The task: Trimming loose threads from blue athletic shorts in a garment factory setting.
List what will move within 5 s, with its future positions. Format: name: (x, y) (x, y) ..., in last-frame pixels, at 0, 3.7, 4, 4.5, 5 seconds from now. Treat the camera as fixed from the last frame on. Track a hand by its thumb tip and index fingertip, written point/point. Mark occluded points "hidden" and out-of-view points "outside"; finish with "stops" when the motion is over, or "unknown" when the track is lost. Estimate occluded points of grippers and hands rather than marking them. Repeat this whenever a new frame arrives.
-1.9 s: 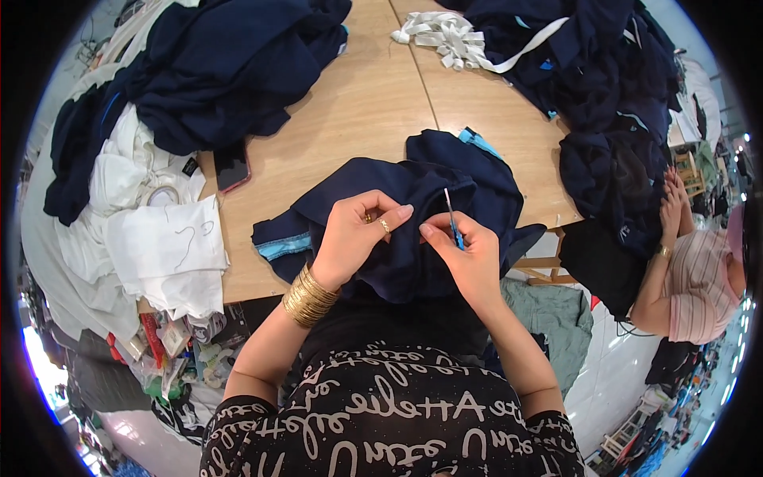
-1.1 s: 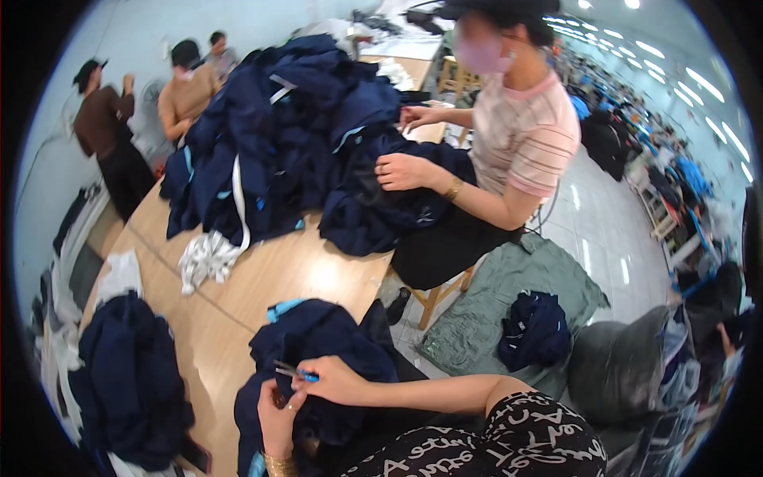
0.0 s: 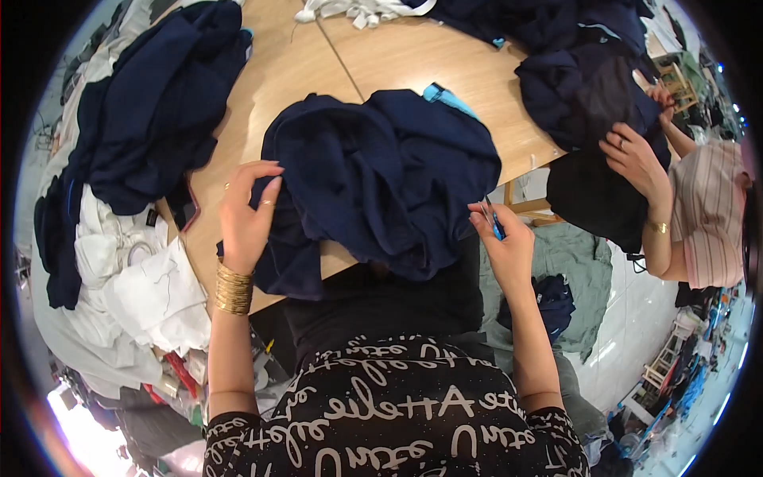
navy blue athletic shorts: (370, 179) (388, 92) (378, 101) (369, 114) (358, 128)
blue thread snips: (492, 221) (447, 184) (439, 196) (487, 212) (494, 213)
left hand: (278, 181)/(277, 168) (245, 212)/(248, 183) (254, 224)/(253, 186) (267, 236)/(269, 225) (273, 234)/(272, 225)
right hand: (476, 215)/(479, 206) (444, 192)/(458, 174) (430, 215)/(450, 183) (470, 217)/(485, 191) (475, 219)/(487, 190)

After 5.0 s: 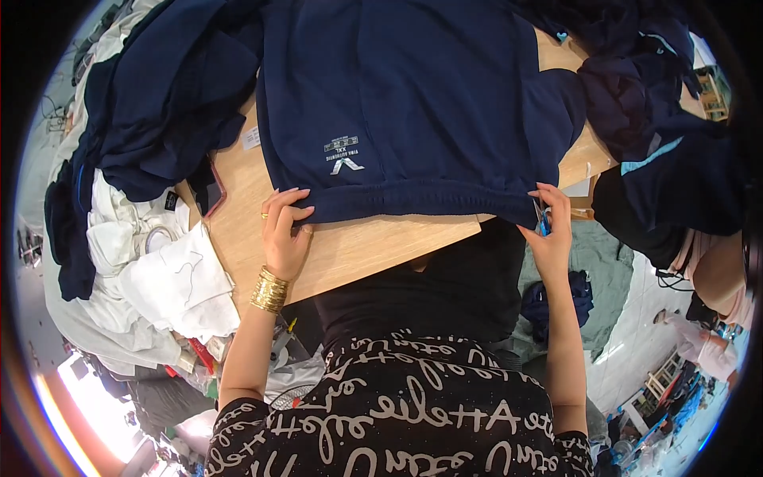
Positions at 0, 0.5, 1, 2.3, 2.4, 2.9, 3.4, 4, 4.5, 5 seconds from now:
navy blue athletic shorts: (405, 113) (406, 111) (404, 111) (407, 135) (400, 139) (417, 139) (435, 137) (398, 145) (397, 205) (400, 193)
blue thread snips: (541, 217) (541, 215) (544, 208) (593, 186) (594, 185) (585, 182) (548, 191) (551, 176) (605, 151) (590, 135)
right hand: (521, 220)/(537, 192) (522, 220)/(536, 189) (526, 214)/(536, 182) (574, 180)/(575, 188) (575, 180)/(575, 187) (560, 187)/(571, 200) (519, 208)/(528, 216) (541, 194)/(551, 168) (584, 185)/(575, 153) (571, 168)/(562, 145)

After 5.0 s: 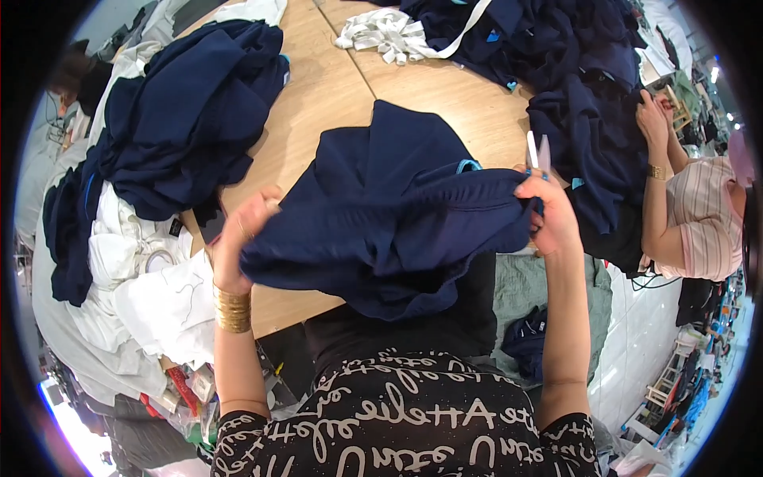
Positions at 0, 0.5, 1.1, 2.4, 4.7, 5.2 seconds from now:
navy blue athletic shorts: (387, 215) (388, 220) (341, 291) (564, 358) (538, 298) (541, 248)
blue thread snips: (538, 161) (481, 135) (491, 119) stops
left hand: (253, 213)/(284, 195) (331, 224)/(349, 208) (178, 167)/(212, 129) (285, 192)/(273, 166) (220, 169)/(227, 147) (325, 24)/outside
right hand: (521, 186)/(513, 171) (491, 146)/(488, 123) (367, 172)/(342, 155) (276, 246)/(255, 187) unknown

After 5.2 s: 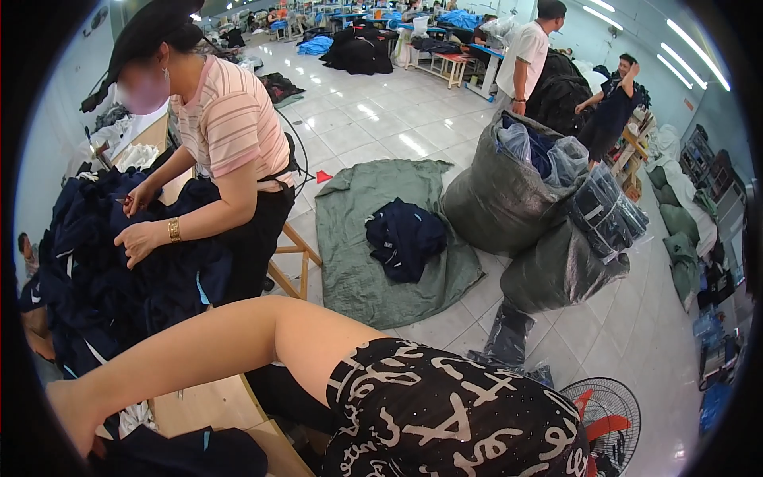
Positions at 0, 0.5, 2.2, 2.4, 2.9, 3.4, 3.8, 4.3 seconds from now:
navy blue athletic shorts: (179, 456) outside hidden hidden hidden hidden hidden hidden

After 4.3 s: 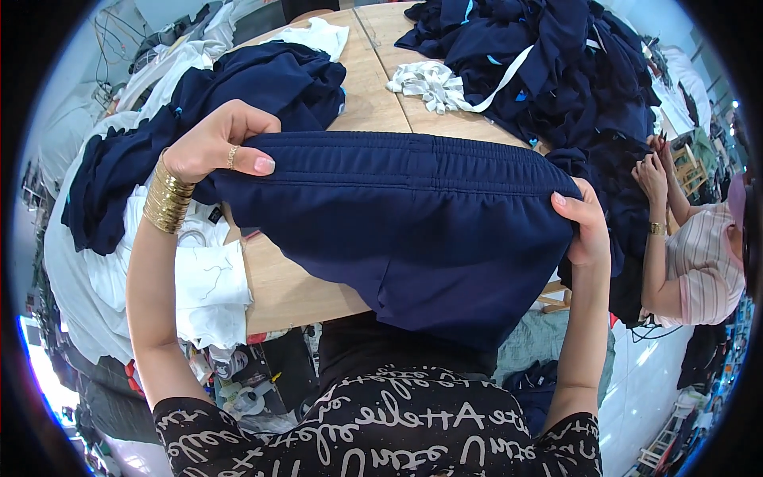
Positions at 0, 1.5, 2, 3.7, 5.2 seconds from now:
navy blue athletic shorts: (411, 227) (416, 250) (413, 256) (421, 264) (397, 235)
left hand: (272, 171)/(256, 164) (402, 263)/(402, 251) (402, 241)/(412, 247) (399, 251)/(413, 260) (313, 290)/(338, 271)
right hand: (552, 196)/(541, 190) (445, 235)/(446, 234) (482, 224)/(475, 236) unknown

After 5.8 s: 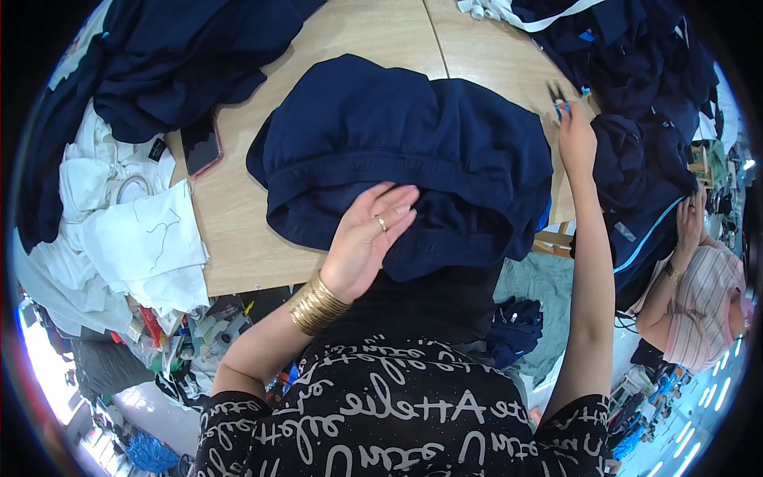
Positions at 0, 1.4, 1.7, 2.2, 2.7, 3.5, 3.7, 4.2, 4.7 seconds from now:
blue thread snips: (559, 103) (487, 221) (482, 220) (489, 213) (503, 173) (496, 271) (491, 278) (478, 309) (440, 336)
navy blue athletic shorts: (405, 161) (386, 186) (386, 187) (388, 186) (400, 187) (396, 193) (397, 191) stops
left hand: (399, 206)/(405, 184) (407, 199)/(419, 184) (418, 199)/(423, 204) (414, 199)/(423, 196) (343, 145)/(357, 130) (341, 237)/(364, 234) (336, 233)/(363, 229) (335, 224)/(384, 226) (359, 237)/(406, 247)
right hand: (561, 111)/(562, 103) (473, 234)/(503, 211) (470, 232)/(500, 211) (473, 224)/(503, 205) (502, 178)/(506, 150) (466, 265)/(464, 255) (461, 270)/(461, 260) (434, 289)/(441, 273) (427, 291)/(430, 280)

